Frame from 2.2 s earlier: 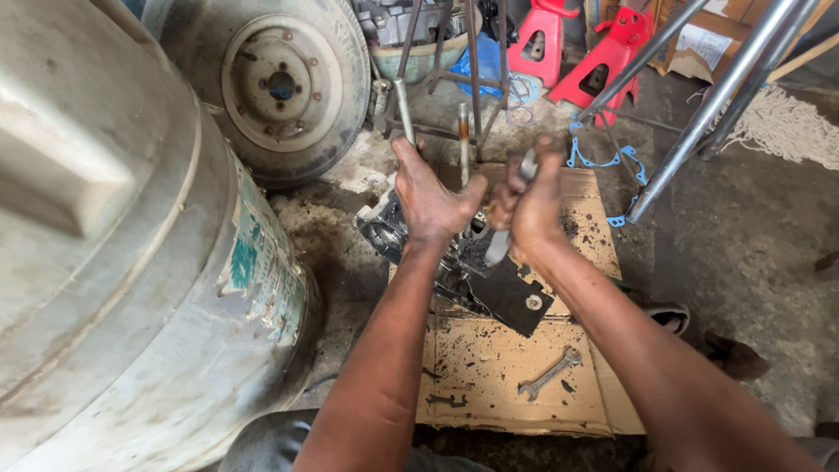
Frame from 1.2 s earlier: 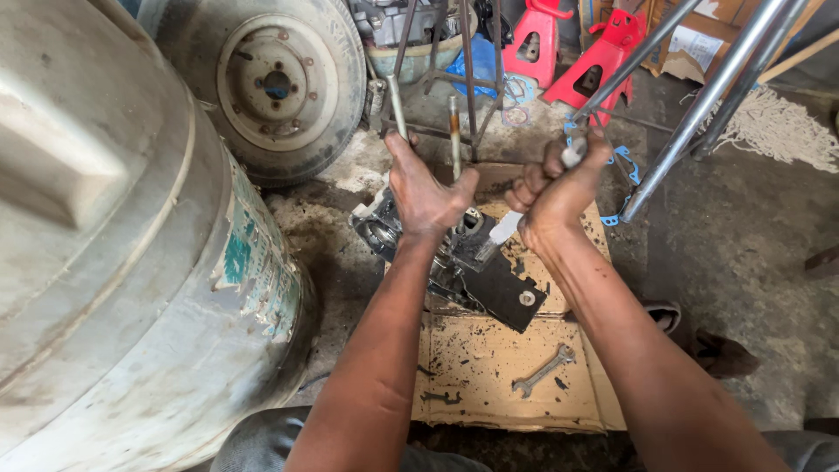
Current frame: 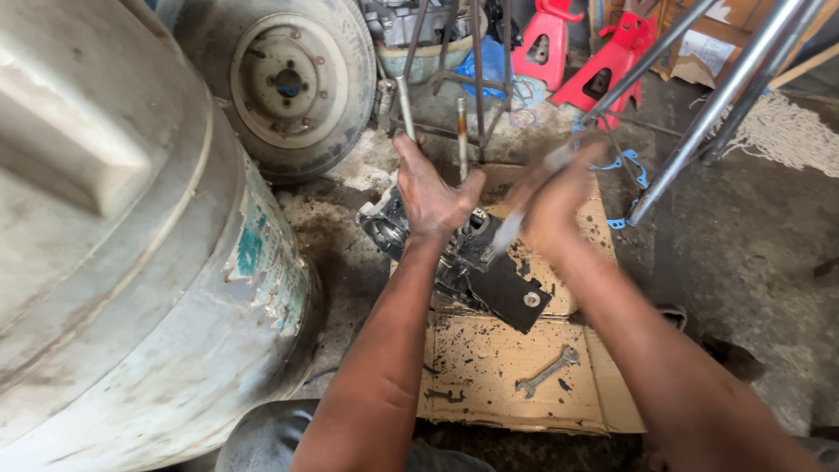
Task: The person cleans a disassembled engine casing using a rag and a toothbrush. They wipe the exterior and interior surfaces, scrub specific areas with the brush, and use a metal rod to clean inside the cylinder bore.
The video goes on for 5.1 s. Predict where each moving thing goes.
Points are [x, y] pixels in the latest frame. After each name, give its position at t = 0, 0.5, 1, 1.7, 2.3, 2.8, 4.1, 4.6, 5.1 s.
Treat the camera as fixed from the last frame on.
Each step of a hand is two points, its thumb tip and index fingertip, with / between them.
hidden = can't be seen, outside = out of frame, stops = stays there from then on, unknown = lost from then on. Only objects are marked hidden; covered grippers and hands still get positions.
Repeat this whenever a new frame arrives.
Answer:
flat metal scraper blade: [527, 202] [520, 200] [506, 227] [502, 243] [520, 214] [513, 204] [522, 211] [523, 212] [503, 215]
right hand: [612, 139]/[553, 170] [597, 132]/[546, 166] [589, 150]/[540, 191] [548, 172]/[516, 220] [584, 120]/[550, 167] [580, 120]/[539, 161] [602, 137]/[556, 174] [598, 145]/[552, 187] [555, 140]/[521, 185]

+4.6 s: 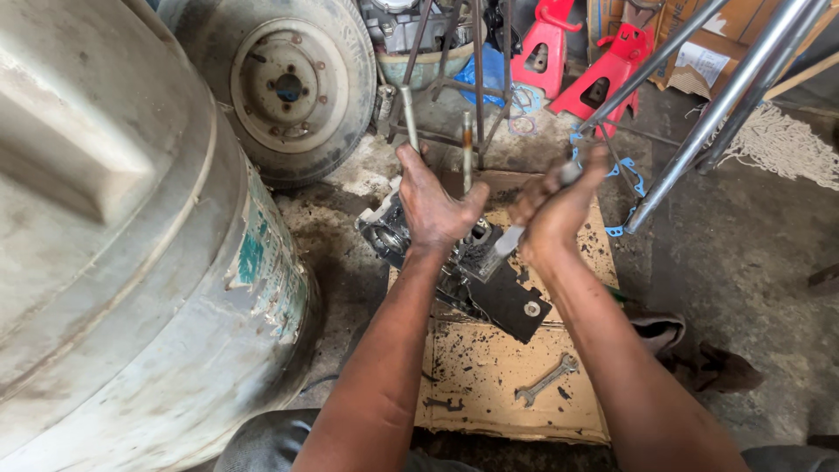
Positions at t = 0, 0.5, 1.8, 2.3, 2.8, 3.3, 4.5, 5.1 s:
metal engine casing with long studs: [447, 257] [450, 256] [446, 259] [450, 255] [449, 250] [446, 244] [434, 245] [436, 244]
flat metal scraper blade: [530, 219] [509, 222] [522, 220] [545, 225] [599, 205] [542, 188] [554, 182] [549, 170]
left hand: [478, 180]/[419, 148] [483, 183]/[423, 147] [480, 182]/[419, 149] [491, 173]/[434, 146] [485, 165]/[427, 149] [473, 155]/[405, 144] [468, 155]/[400, 148] [468, 157]/[407, 150]
right hand: [605, 153]/[558, 195] [563, 148]/[528, 192] [613, 157]/[553, 191] [635, 184]/[569, 209] [691, 158]/[626, 189] [646, 128]/[583, 162] [628, 143]/[574, 168] [637, 129]/[576, 154]

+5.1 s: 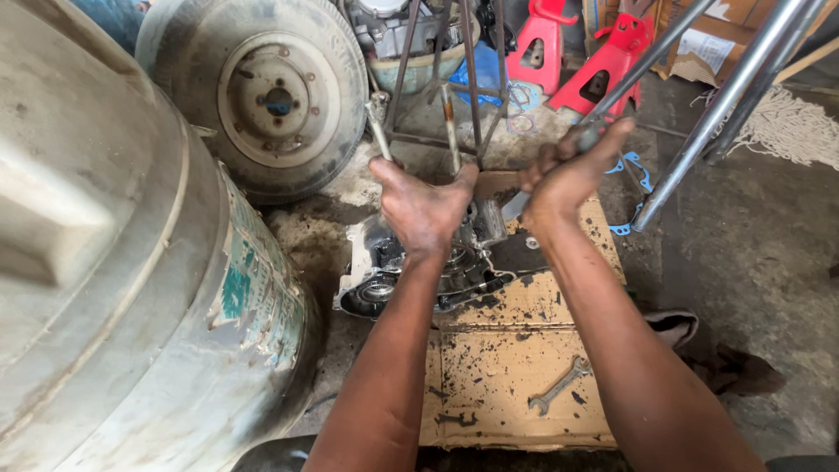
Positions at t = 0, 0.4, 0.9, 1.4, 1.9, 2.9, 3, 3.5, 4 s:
flat metal scraper blade: [547, 176] [539, 168] [505, 183] [503, 188] [517, 173] [502, 194] [522, 180] [508, 191] [499, 195]
right hand: [638, 128]/[574, 157] [622, 116]/[563, 149] [559, 109]/[523, 155] [553, 116]/[517, 166] [582, 107]/[534, 150] [550, 123]/[513, 172] [585, 114]/[535, 157] [563, 124]/[523, 170] [545, 125]/[513, 177]

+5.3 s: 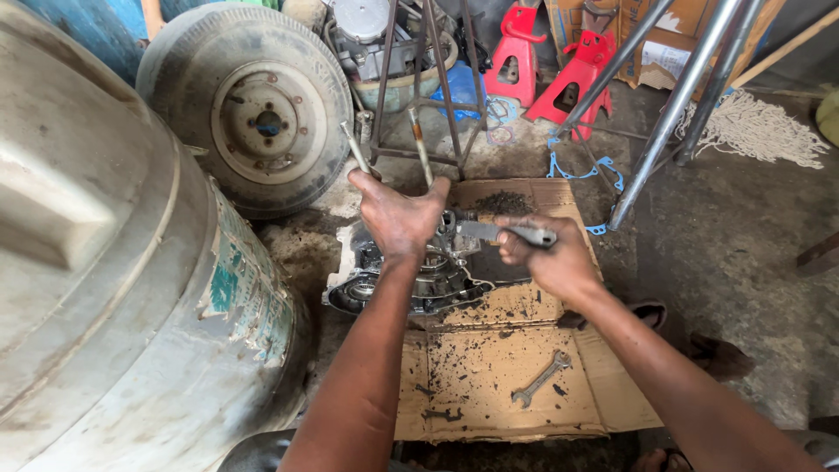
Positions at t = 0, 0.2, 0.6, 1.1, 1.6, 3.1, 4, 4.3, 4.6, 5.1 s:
flat metal scraper blade: [505, 233] [496, 257] [493, 265] [484, 265] [481, 267] [478, 253] hidden hidden hidden hidden
left hand: [438, 179]/[373, 174] [438, 179]/[375, 176] [438, 177]/[370, 174] [437, 176]/[374, 171] [435, 180]/[378, 173] [443, 186]/[384, 177] [460, 191]/[401, 184] [468, 195]/[405, 179] [466, 202]/[410, 176] [460, 202]/[382, 161]
right hand: [501, 237]/[495, 224] [508, 248]/[493, 241] [501, 269]/[489, 252] [492, 263]/[482, 275] [489, 266]/[479, 261] [479, 250]/[478, 257] [501, 253]/[504, 260] [516, 261]/[523, 262] [522, 269]/[526, 266] [515, 246]/[518, 230]

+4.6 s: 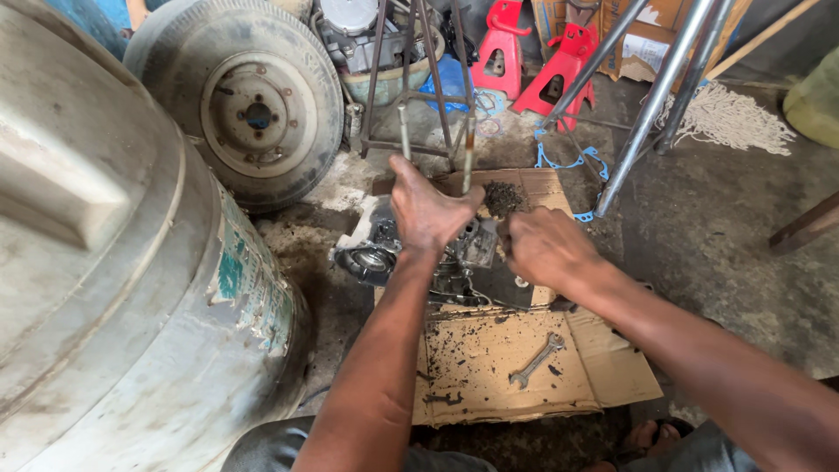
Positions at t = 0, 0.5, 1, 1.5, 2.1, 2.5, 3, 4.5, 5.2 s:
metal engine casing with long studs: [430, 249] [435, 253] [438, 255] [435, 255] [439, 262] [442, 261] [440, 262] [449, 263] [441, 255]
flat metal scraper blade: hidden hidden [496, 237] [500, 239] [501, 256] stops
left hand: [468, 186]/[413, 162] [463, 186]/[385, 147] [461, 188]/[382, 139] [461, 191]/[401, 145] [463, 185]/[413, 142] [469, 183]/[398, 128] [466, 183]/[417, 139] [481, 182]/[429, 128] [471, 181]/[425, 132]
right hand: [523, 251]/[527, 249] [517, 228]/[520, 213] [509, 240]/[505, 234] [516, 250]/[503, 244] [518, 275]/[508, 266] [516, 271]/[504, 256] [509, 269]/[498, 256] [522, 278]/[503, 259] [510, 273]/[508, 260]

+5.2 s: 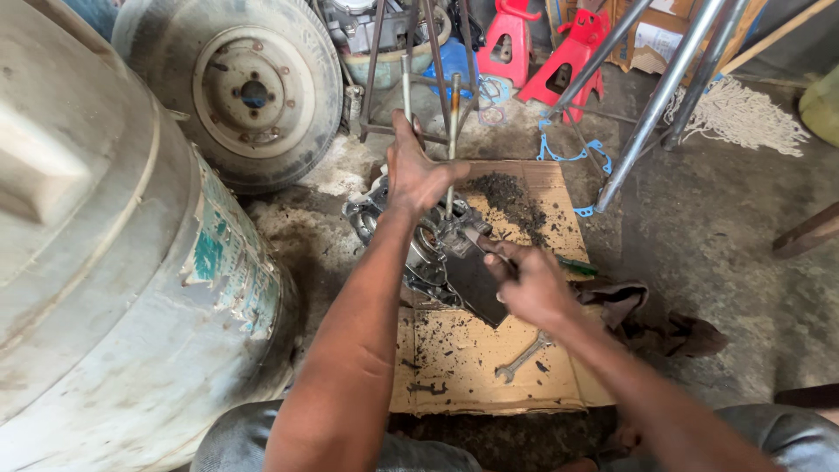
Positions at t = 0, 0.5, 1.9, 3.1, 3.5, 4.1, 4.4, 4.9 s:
metal engine casing with long studs: [427, 246] [428, 253] [422, 263] stops
flat metal scraper blade: [489, 250] [487, 253] [444, 243] [461, 256] [473, 270] [468, 269] [468, 262] [478, 264]
left hand: [460, 172]/[415, 120] [458, 174]/[409, 126] [453, 180]/[403, 127] [456, 173]/[412, 127] [458, 172]/[406, 123] [459, 169]/[411, 118] [456, 171]/[398, 117] [456, 171]/[398, 117]
right hand: [497, 268]/[496, 255] [498, 270]/[493, 268] [478, 250]/[474, 252] [488, 273]/[475, 264] [465, 276]/[460, 264] [460, 274]/[455, 269] [477, 276]/[475, 261] [466, 266]/[461, 252]

